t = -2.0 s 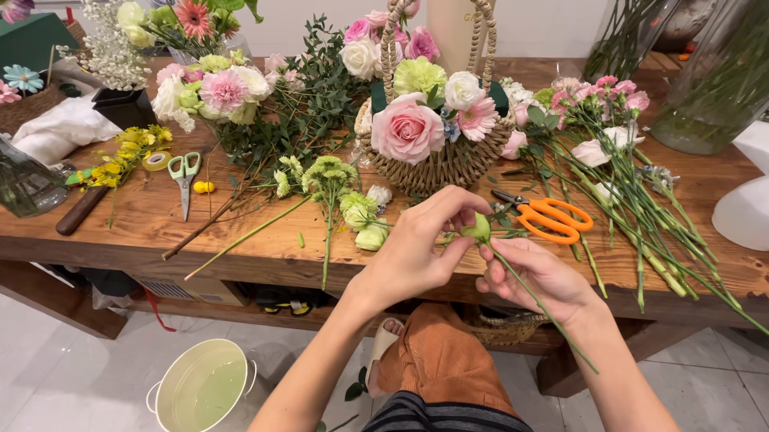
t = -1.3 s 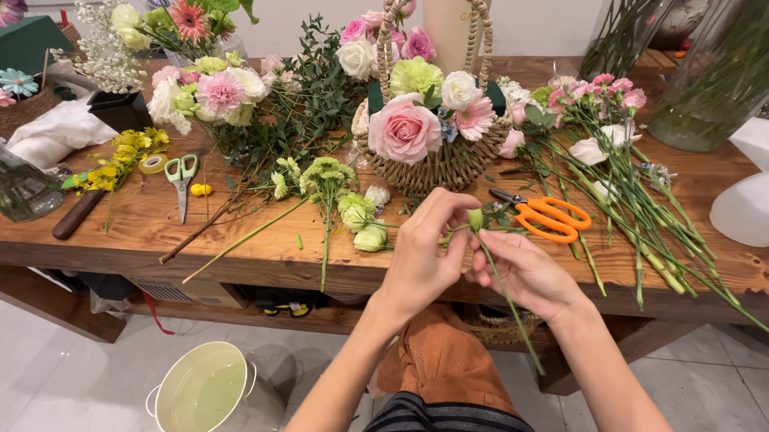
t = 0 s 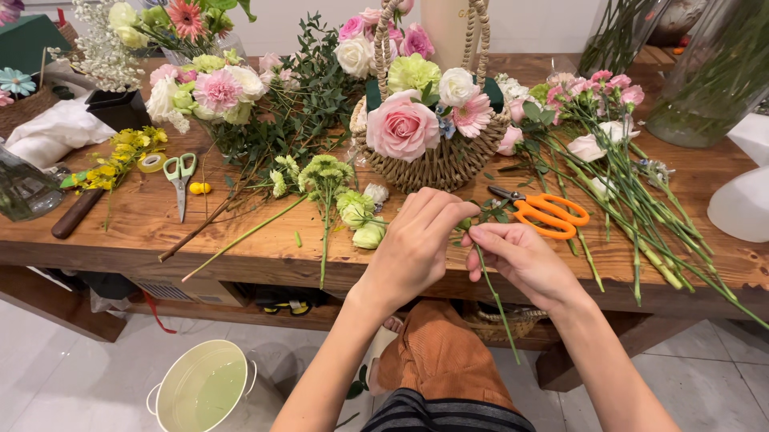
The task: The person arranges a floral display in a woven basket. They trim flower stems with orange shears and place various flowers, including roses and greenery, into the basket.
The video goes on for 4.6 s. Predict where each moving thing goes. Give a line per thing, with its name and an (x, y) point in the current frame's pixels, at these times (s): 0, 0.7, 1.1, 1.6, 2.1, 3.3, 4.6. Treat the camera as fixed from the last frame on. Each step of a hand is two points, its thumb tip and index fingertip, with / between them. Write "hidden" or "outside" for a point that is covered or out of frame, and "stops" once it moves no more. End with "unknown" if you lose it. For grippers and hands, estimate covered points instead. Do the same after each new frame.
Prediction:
pale green lisianthus flower: (465, 224) (459, 221) (460, 225) (449, 210) (452, 211) (448, 221) (453, 214)
left hand: (446, 221)/(481, 215) (449, 230)/(472, 206) (446, 229)/(477, 216) (439, 225)/(446, 217) (449, 219)/(433, 195) (445, 234)/(457, 207) (437, 219)/(460, 205)
right hand: (476, 235)/(462, 249) (472, 234)/(456, 255) (467, 236)/(454, 255) (458, 233)/(441, 239) (459, 233)/(446, 238) (461, 241)/(446, 255) (460, 235)/(450, 242)

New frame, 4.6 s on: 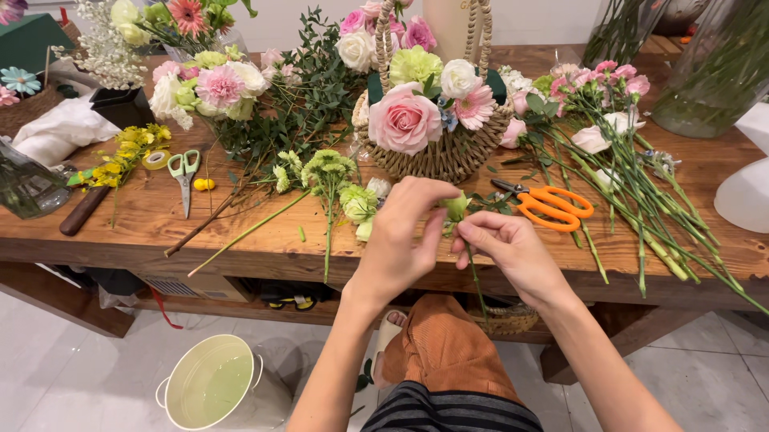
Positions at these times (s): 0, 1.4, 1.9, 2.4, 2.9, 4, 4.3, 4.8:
left hand: (439, 213)/(462, 198) (447, 228)/(480, 207) (454, 229)/(468, 219) (442, 212)/(459, 216) (441, 203)/(462, 189) (438, 220)/(472, 220) (443, 225)/(451, 221) (444, 229)/(463, 232)
right hand: (462, 229)/(452, 236) (456, 230)/(444, 232) (457, 226)/(445, 226) (458, 219)/(446, 217) (462, 220)/(453, 222) (459, 226)/(447, 221) (462, 223)/(455, 216) (459, 235)/(460, 225)

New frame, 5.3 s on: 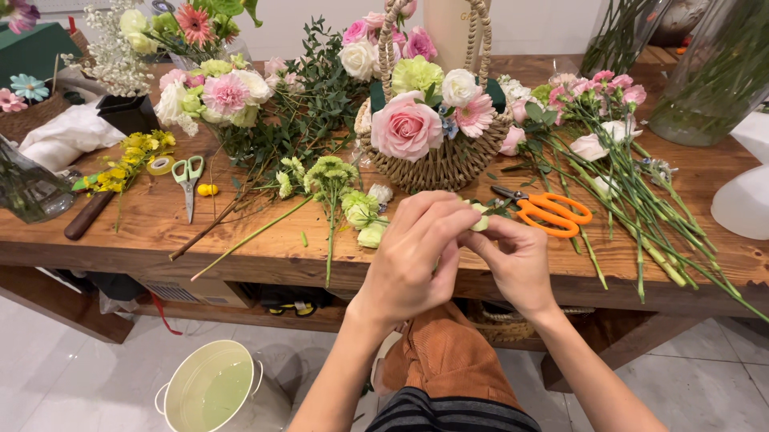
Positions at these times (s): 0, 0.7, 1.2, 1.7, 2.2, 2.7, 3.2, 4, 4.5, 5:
pale green lisianthus flower: (477, 218) (459, 208) (460, 212) (474, 228) (470, 239) (473, 235) (474, 206) (410, 165) (370, 66) (366, 76)
left hand: (447, 235)/(483, 216) (451, 229)/(478, 219) (449, 230)/(484, 242) (460, 224)/(441, 199) (464, 220)/(443, 193) (440, 199)/(443, 196) (454, 190)/(448, 177) (410, 195)/(419, 193) (376, 99)/(374, 95) (362, 115)/(366, 110)
right hand: (463, 236)/(458, 229) (459, 236)/(453, 230) (464, 231)/(457, 224) (473, 237)/(476, 227) (469, 240)/(473, 240) (475, 233)/(479, 240) (470, 213)/(477, 212) (414, 190)/(415, 163) (489, 205)/(488, 194) (494, 210)/(489, 206)

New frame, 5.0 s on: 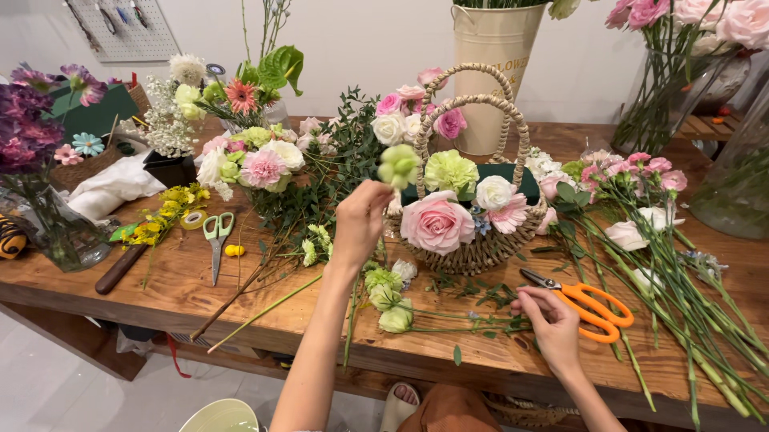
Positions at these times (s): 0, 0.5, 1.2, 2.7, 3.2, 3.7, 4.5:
pale green lisianthus flower: (399, 166) (416, 181) (402, 174) (550, 180) (550, 188) (555, 195) (545, 187)
left hand: (392, 202)/(396, 197) (403, 217)/(413, 215) (402, 211)/(406, 209) (491, 305)/(500, 303) (483, 300)/(493, 300) (458, 299)/(469, 294) (334, 260)/(337, 250)
right hand: (523, 302)/(518, 295) (522, 303)/(515, 297) (517, 302)/(513, 296) (540, 220)/(537, 214) (539, 224)/(538, 216) (541, 228)/(537, 222) (528, 221)/(529, 211)

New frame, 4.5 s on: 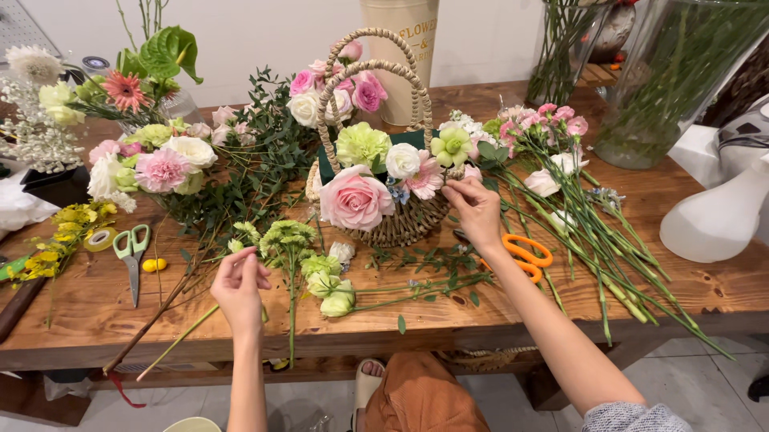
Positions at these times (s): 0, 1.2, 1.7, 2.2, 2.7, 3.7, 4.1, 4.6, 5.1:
pale green lisianthus flower: (451, 148) (446, 146) (447, 146) (464, 146) (429, 249) (446, 221) (474, 210) (495, 193) (492, 195)
orange-handled shears: (509, 252) (509, 252) (509, 252) (509, 252) (509, 252) (508, 251) (526, 265) (536, 279) (531, 281)
left hand: (254, 255)/(256, 243) (236, 259)/(232, 249) (238, 260)/(235, 250) (232, 263)/(229, 253) (442, 285)/(438, 280) (438, 242)/(446, 239) (461, 235)/(465, 235) (487, 229)/(484, 229) (486, 234)/(485, 232)
right hand: (440, 183)/(440, 173) (439, 181)/(440, 171) (437, 181)/(440, 171) (447, 190)/(449, 180) (429, 285)/(424, 278) (524, 273)/(502, 237) (536, 284)/(520, 249) (544, 305)/(528, 265) (537, 305)/(522, 266)

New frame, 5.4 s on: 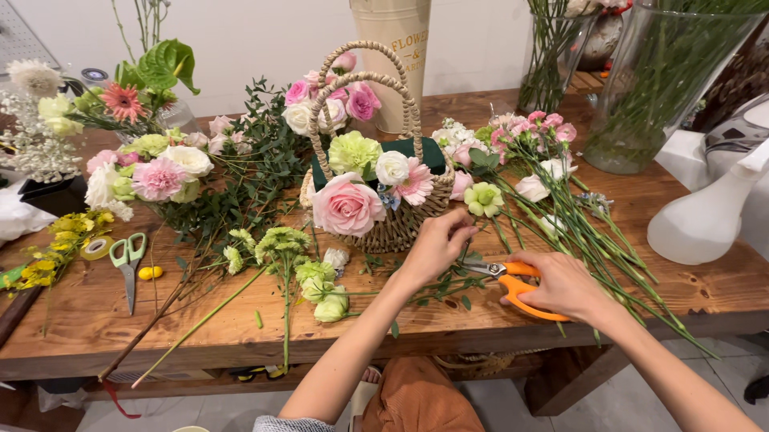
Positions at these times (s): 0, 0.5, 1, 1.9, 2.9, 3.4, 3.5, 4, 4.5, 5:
pale green lisianthus flower: (483, 199) (457, 243) stops
orange-handled shears: (514, 280) (498, 298) (458, 301) (382, 310) (318, 297) (317, 284) (321, 280) (437, 317) (508, 296) (522, 293)
green button chrysanthemum spray: (281, 247) (281, 247) (281, 247) (258, 230) (252, 251) (248, 244) (250, 241) (261, 249) stops
single green chrysanthemum bloom: hidden hidden hidden hidden hidden hidden hidden (292, 237) (433, 246) (500, 233)
left hand: (479, 233)/(478, 233) (425, 262)/(430, 258) (260, 283)/(265, 285) (268, 284)/(259, 261) (269, 286)/(264, 280) (282, 269)/(279, 274) (284, 262)/(281, 267) (313, 256)/(319, 252) (428, 270)/(436, 270) (451, 264)/(459, 264)
right hand: (523, 300)/(510, 266) (487, 322)/(497, 295) (455, 329)/(456, 292) (395, 329)/(379, 292) (336, 314)/(325, 283) (337, 299)/(323, 274) (343, 296)/(327, 270) (438, 352)/(433, 315) (512, 307)/(507, 279) (469, 256)/(465, 250)

